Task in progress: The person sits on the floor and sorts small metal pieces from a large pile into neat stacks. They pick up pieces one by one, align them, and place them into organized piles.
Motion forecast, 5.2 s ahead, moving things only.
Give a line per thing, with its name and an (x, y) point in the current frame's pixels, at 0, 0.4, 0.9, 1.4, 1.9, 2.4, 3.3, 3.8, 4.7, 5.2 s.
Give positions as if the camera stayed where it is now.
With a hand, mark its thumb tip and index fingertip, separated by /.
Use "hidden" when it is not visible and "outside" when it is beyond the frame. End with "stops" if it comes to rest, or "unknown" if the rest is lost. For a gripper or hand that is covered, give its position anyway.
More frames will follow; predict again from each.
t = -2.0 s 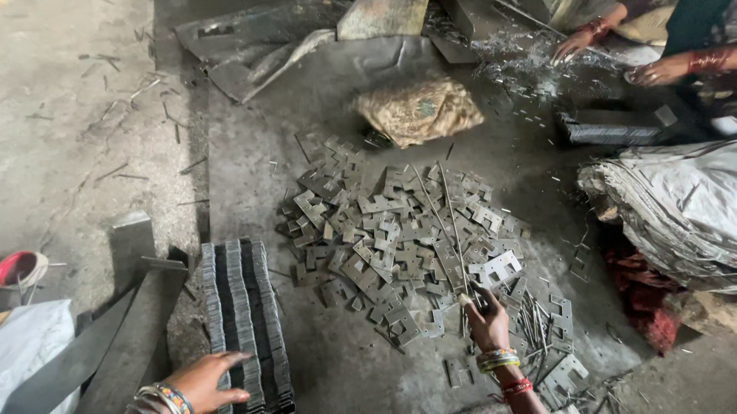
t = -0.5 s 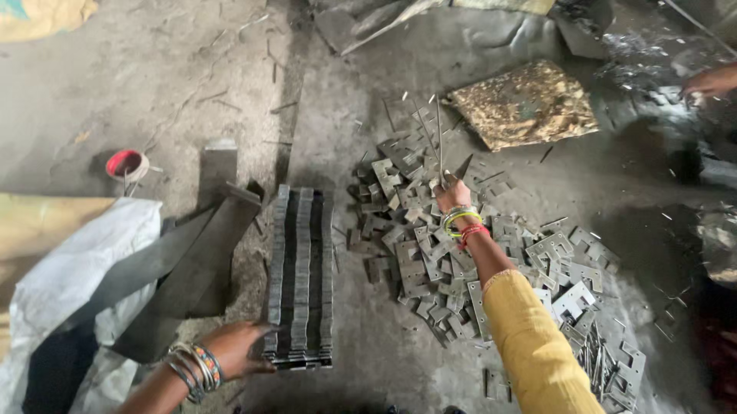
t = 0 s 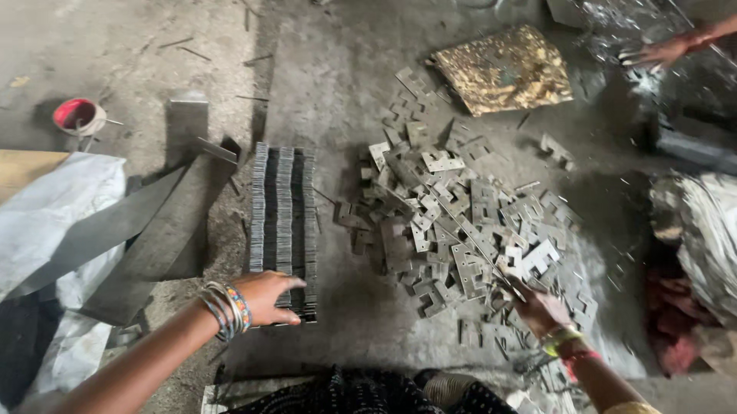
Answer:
pair of long thin metal rods: (474, 247) (528, 284) (595, 298) (583, 292) stops
small stack of notched metal hinge plates: hidden hidden hidden (411, 282) (381, 290) (376, 291) (368, 294) (358, 305) (348, 297) (357, 294)
left hand: (294, 323)/(300, 283) (321, 339)/(327, 302) (423, 310)/(416, 289) (421, 300)/(402, 278) (377, 290)/(377, 286) (359, 281)/(370, 282) (369, 293)/(367, 285) (362, 297)/(353, 288) (342, 282)/(330, 282) (331, 277)/(339, 275)
right hand: (507, 302)/(505, 275) (549, 330)/(550, 310) (572, 365)/(594, 369) (489, 295)/(496, 276) (433, 290)/(440, 277) (402, 283)/(409, 270) (411, 298)/(413, 280) (393, 251)/(388, 235) (395, 255)/(396, 233) (397, 281)/(387, 259)

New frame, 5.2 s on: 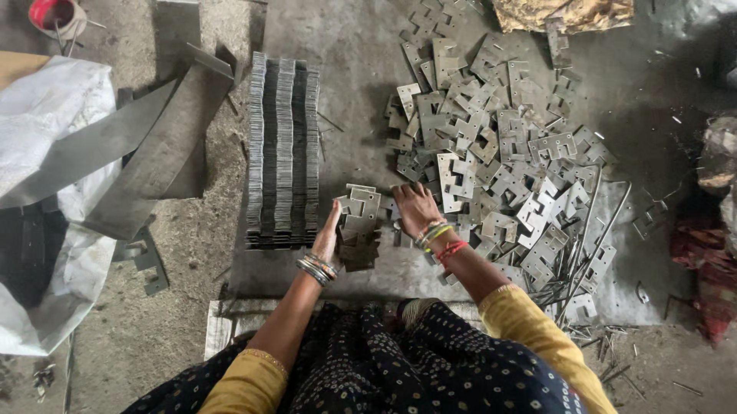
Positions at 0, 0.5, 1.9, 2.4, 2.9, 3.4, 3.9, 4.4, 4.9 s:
small stack of notched metal hinge plates: (359, 227) (364, 232) (381, 244) (385, 252) (384, 245) (380, 248) (377, 247) (377, 246) (364, 247)
left hand: (333, 206)/(342, 205) (327, 201)/(357, 214) (355, 211)/(369, 222) (366, 214)/(402, 240) (360, 209)/(392, 223) (358, 214)/(375, 223) (365, 222)/(368, 222) (379, 236)/(375, 235) (362, 232)/(372, 234)
right hand: (403, 216)/(394, 192) (416, 230)/(415, 207) (470, 217)/(473, 208) (487, 186)/(497, 165) (480, 206)/(490, 189) (468, 226)/(474, 205) (450, 229)/(462, 208) (468, 241)/(464, 217) (418, 224)/(401, 206)

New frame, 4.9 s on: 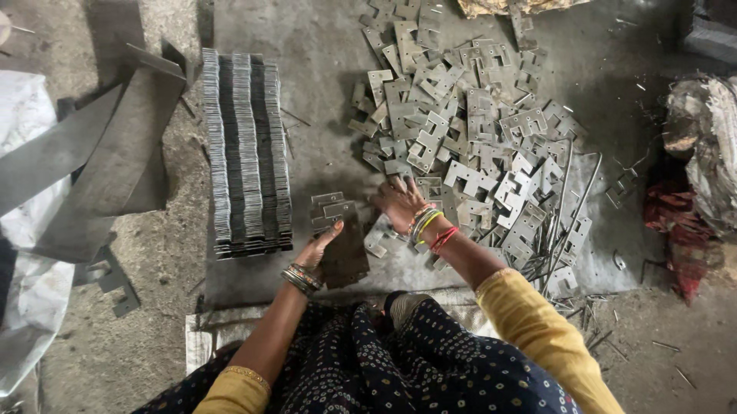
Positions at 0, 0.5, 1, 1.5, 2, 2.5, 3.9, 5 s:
small stack of notched metal hinge plates: (340, 240) (337, 230) (330, 238) (345, 236) (351, 242) (350, 244) (349, 246) (355, 248)
left hand: (336, 226)/(347, 226) (316, 214)/(337, 217) (303, 217)/(330, 219) (330, 216)/(329, 212) (335, 219)/(360, 228) (328, 220)/(327, 216) (342, 229)/(344, 227) (343, 228)/(347, 222)
right hand: (392, 212)/(373, 196) (388, 205)/(383, 179) (377, 203)/(368, 195) (424, 210)/(436, 188) (416, 194)/(412, 176) (424, 228)/(433, 209) (431, 222)/(446, 196) (420, 244)/(422, 231)

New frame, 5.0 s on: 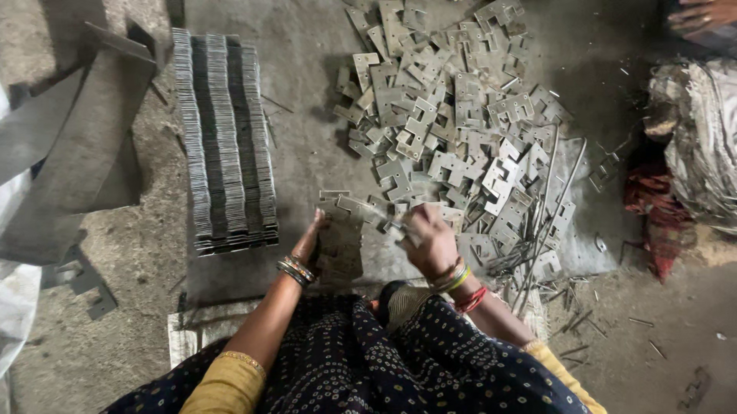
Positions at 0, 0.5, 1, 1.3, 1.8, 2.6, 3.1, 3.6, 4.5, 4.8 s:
small stack of notched metal hinge plates: (339, 238) (338, 243) (340, 239) (344, 234) (369, 229) (370, 225) (357, 221) (350, 219) (359, 230) (359, 230)
left hand: (325, 218)/(330, 211) (324, 221)/(337, 222) (336, 234)/(345, 228) (343, 224)/(345, 227) (367, 215)/(377, 211) (365, 199)/(374, 195) (343, 196)/(361, 202) (344, 202)/(361, 207) (350, 215)/(362, 215) (351, 221)/(359, 222)
right hand: (406, 234)/(408, 222) (439, 231)/(436, 199) (443, 218)/(434, 198) (449, 197)/(444, 166) (452, 217)/(477, 208) (432, 233)/(432, 202) (416, 209)/(420, 199) (385, 222)/(411, 202) (413, 246)/(420, 223) (429, 233)/(430, 223)

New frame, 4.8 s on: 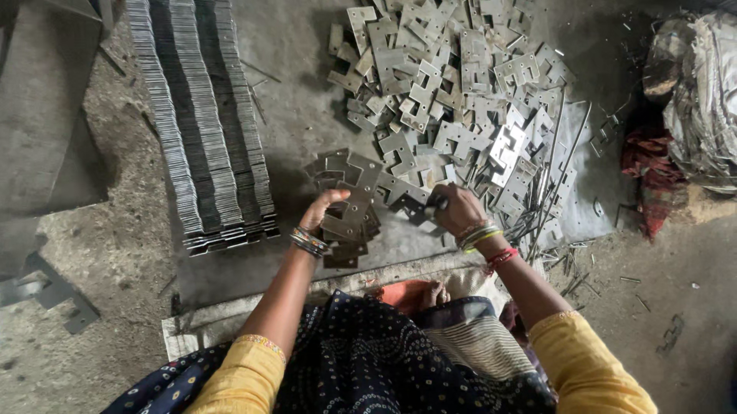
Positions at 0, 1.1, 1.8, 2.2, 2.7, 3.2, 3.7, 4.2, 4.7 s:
small stack of notched metal hinge plates: (347, 205) (346, 206) (350, 202) (352, 205) (347, 212) (330, 209) (337, 216) (394, 207) (365, 207)
left hand: (339, 195)/(346, 195) (342, 195)/(351, 195) (344, 200)/(355, 198) (341, 195)/(351, 194) (333, 199)/(346, 199) (316, 192)/(326, 193) (323, 205)/(329, 196) (368, 226)/(368, 206) (339, 155)/(345, 145)
right hand: (425, 208)/(427, 197) (403, 198)/(414, 176) (398, 172)/(422, 149) (433, 180)/(436, 160) (442, 201)/(433, 175) (403, 207)/(407, 192) (364, 205)/(364, 178) (384, 223)/(404, 177) (365, 221)/(392, 175)

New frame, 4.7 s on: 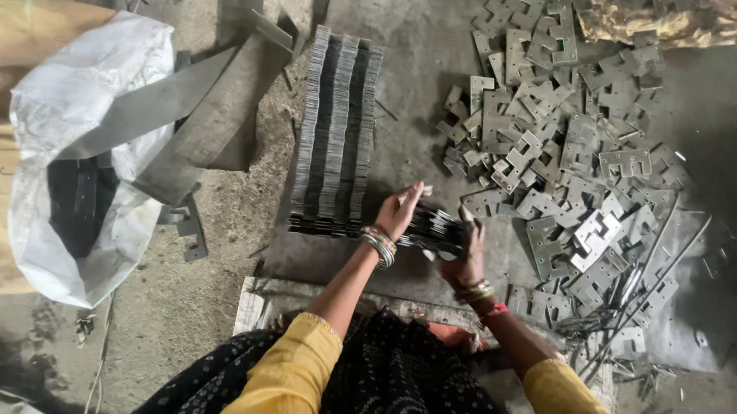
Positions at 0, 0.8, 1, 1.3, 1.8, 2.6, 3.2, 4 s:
small stack of notched metal hinge plates: (433, 230) (435, 224) (425, 221) (423, 214) (422, 198) (431, 196) (416, 211) (416, 211)
single notched metal hinge plate: hidden hidden hidden hidden hidden hidden (325, 235) (361, 200)
left hand: (422, 185)/(429, 183) (438, 197)/(429, 194) (404, 201)/(398, 170) (321, 238)/(319, 198) (330, 275)/(317, 215) (308, 232)/(313, 214) (286, 236)/(287, 213) (312, 223)/(304, 209)
right hand: (430, 249)/(463, 214) (430, 247)/(445, 211) (434, 247)/(446, 209) (421, 235)/(438, 195) (420, 230)/(437, 196) (427, 231)/(437, 209) (343, 250)/(341, 225) (375, 221)/(375, 212)

